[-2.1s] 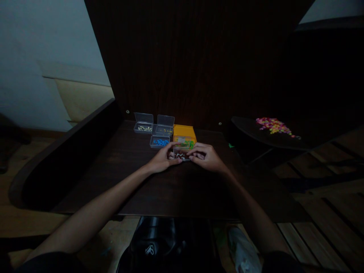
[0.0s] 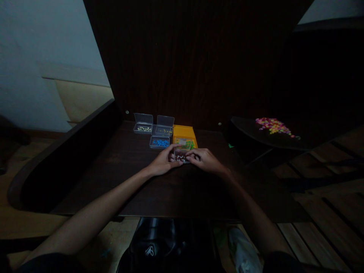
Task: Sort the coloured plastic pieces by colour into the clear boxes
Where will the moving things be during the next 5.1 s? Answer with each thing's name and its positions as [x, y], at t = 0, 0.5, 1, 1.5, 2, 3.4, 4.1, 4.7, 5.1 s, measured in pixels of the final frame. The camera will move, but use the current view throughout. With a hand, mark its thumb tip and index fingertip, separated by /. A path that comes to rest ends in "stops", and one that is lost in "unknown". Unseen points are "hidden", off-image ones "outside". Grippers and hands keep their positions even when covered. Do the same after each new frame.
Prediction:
clear lidded box of brown pieces: [183, 158] [183, 159] [183, 159] [183, 158] [182, 158] [176, 149] stops
left hand: [183, 164]/[182, 147] [184, 165]/[182, 147] [184, 165]/[183, 147] [183, 164]/[182, 147] [182, 164]/[181, 146] [177, 155]/[174, 140] stops
right hand: [188, 158]/[186, 158] [189, 157]/[184, 157] [189, 157]/[186, 156] [189, 155]/[184, 153] [189, 159]/[184, 158] [181, 171]/[178, 172] [185, 174]/[182, 172] [181, 174]/[180, 173] [182, 177]/[181, 176]

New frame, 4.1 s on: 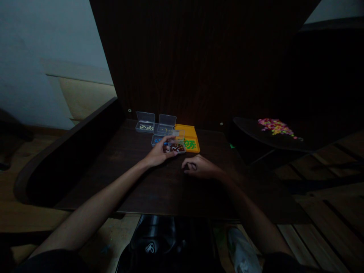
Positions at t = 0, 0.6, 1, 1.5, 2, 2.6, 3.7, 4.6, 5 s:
clear lidded box of brown pieces: [177, 148] [177, 147] [176, 147] [176, 147] [176, 146] [174, 145] [179, 151] [183, 155] [177, 147]
left hand: [178, 154]/[176, 138] [178, 153]/[175, 138] [178, 154]/[176, 138] [178, 153]/[175, 137] [177, 153]/[175, 137] [176, 151]/[173, 135] [179, 156]/[177, 140] [184, 162]/[183, 145] [178, 153]/[175, 138]
right hand: [186, 173]/[183, 171] [182, 173]/[181, 172] [183, 176]/[182, 174] [186, 174]/[180, 173] [186, 174]/[176, 171] [176, 170]/[167, 165] [185, 152]/[185, 150] [184, 156]/[178, 155] [176, 168]/[174, 167]

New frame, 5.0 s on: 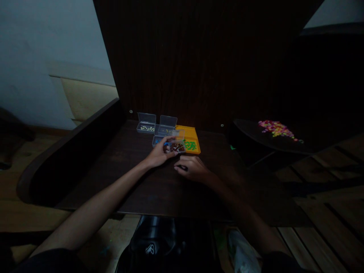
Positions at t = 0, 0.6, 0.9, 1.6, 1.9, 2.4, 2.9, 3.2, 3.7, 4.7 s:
clear lidded box of brown pieces: [177, 148] [180, 152] [184, 157] [178, 150] [178, 147] [178, 149] [183, 155] stops
left hand: [178, 154]/[176, 139] [181, 158]/[179, 142] [186, 166]/[186, 149] [179, 156]/[176, 140] [178, 152]/[175, 138] [179, 155]/[177, 140] [182, 163]/[182, 145] stops
right hand: [176, 169]/[175, 168] [183, 156]/[182, 156] [182, 157]/[179, 156] [187, 168]/[183, 166] [186, 170]/[183, 171] [188, 168]/[186, 169] [189, 158]/[188, 157] [186, 157]/[183, 158] [183, 159]/[179, 158] [189, 154]/[185, 154]

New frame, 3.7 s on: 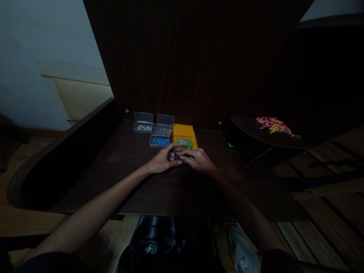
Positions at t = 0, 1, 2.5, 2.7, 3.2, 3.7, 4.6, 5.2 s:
clear lidded box of brown pieces: [181, 156] [182, 156] [176, 148] stops
left hand: [182, 164]/[183, 147] [182, 162]/[182, 146] [177, 153]/[174, 139] stops
right hand: [181, 158]/[177, 157] [187, 153]/[183, 152] [180, 171]/[178, 171] [178, 171]/[177, 171] [182, 169]/[179, 168] [185, 170]/[181, 168] [186, 172]/[179, 167] [184, 173]/[179, 171]

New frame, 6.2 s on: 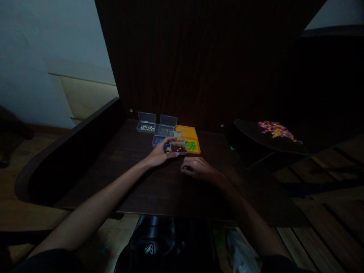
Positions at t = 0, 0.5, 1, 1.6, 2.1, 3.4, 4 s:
clear lidded box of brown pieces: [179, 149] [183, 156] [185, 159] [180, 150] stops
left hand: [180, 155]/[178, 140] [184, 162]/[183, 146] [185, 166]/[186, 148] [180, 156]/[178, 141] stops
right hand: [183, 171]/[182, 171] [189, 158]/[188, 158] [191, 159]/[186, 157] [180, 182]/[174, 174] [180, 181]/[178, 177] [187, 169]/[186, 168] [180, 176]/[179, 175]

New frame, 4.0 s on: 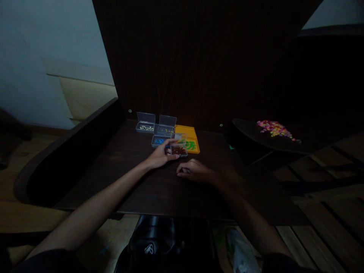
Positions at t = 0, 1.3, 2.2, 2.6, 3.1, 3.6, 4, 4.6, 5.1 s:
clear lidded box of brown pieces: [179, 151] [179, 152] [184, 158] [185, 160] [184, 156] [182, 151] [182, 152] [182, 150] [183, 148]
left hand: [180, 157]/[178, 142] [180, 157]/[178, 142] [185, 166]/[184, 149] [187, 169]/[187, 152] [184, 163]/[183, 146] [181, 159]/[176, 140] [182, 162]/[173, 133] [182, 159]/[178, 140] [180, 156]/[177, 139]
right hand: [179, 176]/[178, 175] [172, 184]/[172, 183] [185, 159]/[185, 159] [184, 160]/[182, 158] [197, 147]/[195, 146] [186, 163]/[190, 136] [185, 162]/[190, 137] [185, 160]/[189, 141] [186, 157]/[190, 143]

